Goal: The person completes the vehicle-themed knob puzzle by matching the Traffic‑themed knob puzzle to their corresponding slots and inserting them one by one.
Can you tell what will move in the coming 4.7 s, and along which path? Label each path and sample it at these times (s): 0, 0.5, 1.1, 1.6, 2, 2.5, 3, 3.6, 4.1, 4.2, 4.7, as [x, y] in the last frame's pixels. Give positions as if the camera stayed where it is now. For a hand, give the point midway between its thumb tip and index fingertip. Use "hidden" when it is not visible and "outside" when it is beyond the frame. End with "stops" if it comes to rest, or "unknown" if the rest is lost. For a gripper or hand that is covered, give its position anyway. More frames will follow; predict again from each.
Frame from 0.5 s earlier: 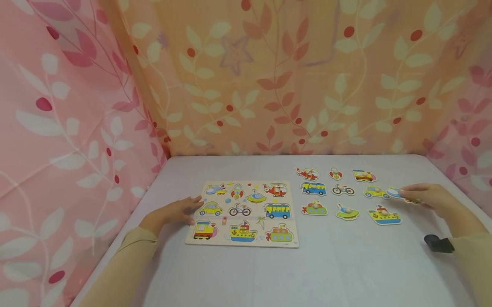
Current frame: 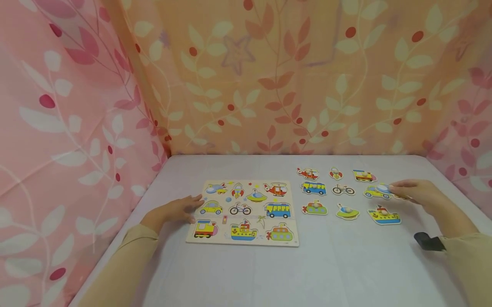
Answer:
airplane puzzle piece: hidden [373, 186] [357, 184] [343, 182] [334, 181] [324, 180] [312, 180] [299, 179] [288, 178] [285, 178] [274, 179]

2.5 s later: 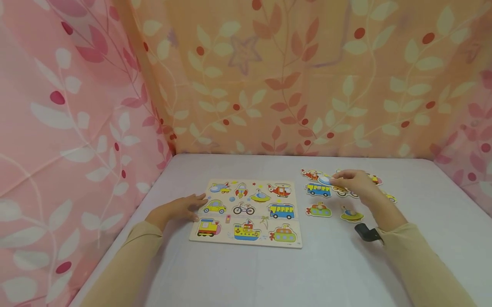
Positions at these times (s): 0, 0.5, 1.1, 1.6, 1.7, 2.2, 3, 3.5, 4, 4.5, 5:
airplane puzzle piece: [328, 182] [316, 181] [303, 180] [292, 178] [289, 179] [277, 179] [256, 180] [243, 183] [236, 183] [230, 183] [225, 184]
right hand: [330, 179] [319, 178] [306, 178] [294, 176] [292, 177] [279, 177] [257, 179] [243, 181] [236, 181] [231, 182] [225, 182]

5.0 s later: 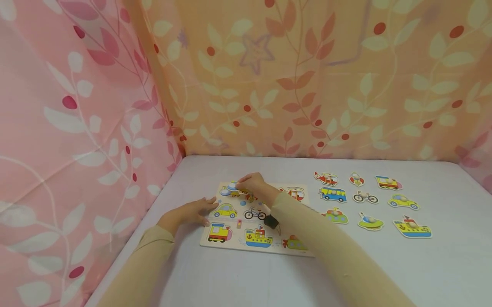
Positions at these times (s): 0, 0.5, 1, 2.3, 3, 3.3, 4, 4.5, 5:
right hand: [236, 185] [230, 188] [228, 189] [237, 182] [249, 177] [257, 175] [273, 174] [287, 172] [305, 170]

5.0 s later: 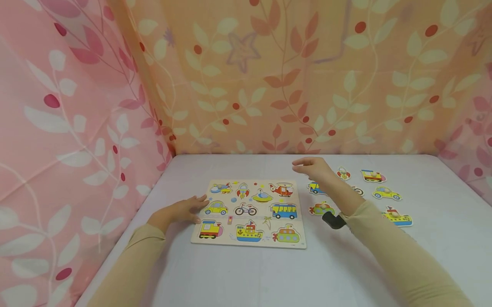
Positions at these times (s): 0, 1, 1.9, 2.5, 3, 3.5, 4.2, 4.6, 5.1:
right hand: [293, 165] [330, 164] [346, 167] [346, 169] [343, 173] [343, 175] [344, 173] [341, 167] [338, 163]

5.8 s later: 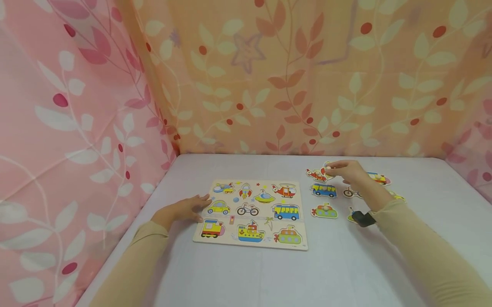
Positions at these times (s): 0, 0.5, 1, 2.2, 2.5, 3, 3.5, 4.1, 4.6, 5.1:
rocket puzzle piece: [328, 171] [313, 174] [302, 175] [275, 180] [267, 182] [255, 186] [250, 188] [246, 192] stops
right hand: [326, 169] [312, 172] [301, 174] [273, 178] [265, 180] [252, 185] [247, 186] [243, 190] stops

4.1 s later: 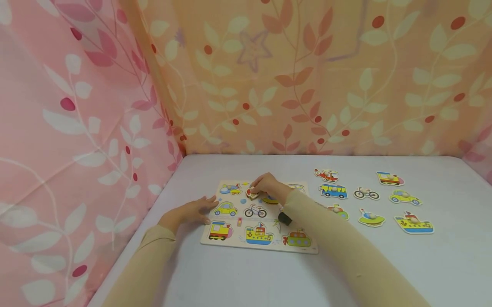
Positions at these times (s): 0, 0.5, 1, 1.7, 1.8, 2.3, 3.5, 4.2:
right hand: [250, 191] [251, 193] [252, 192] [266, 182] [270, 180] [291, 176] [340, 177] [363, 203]

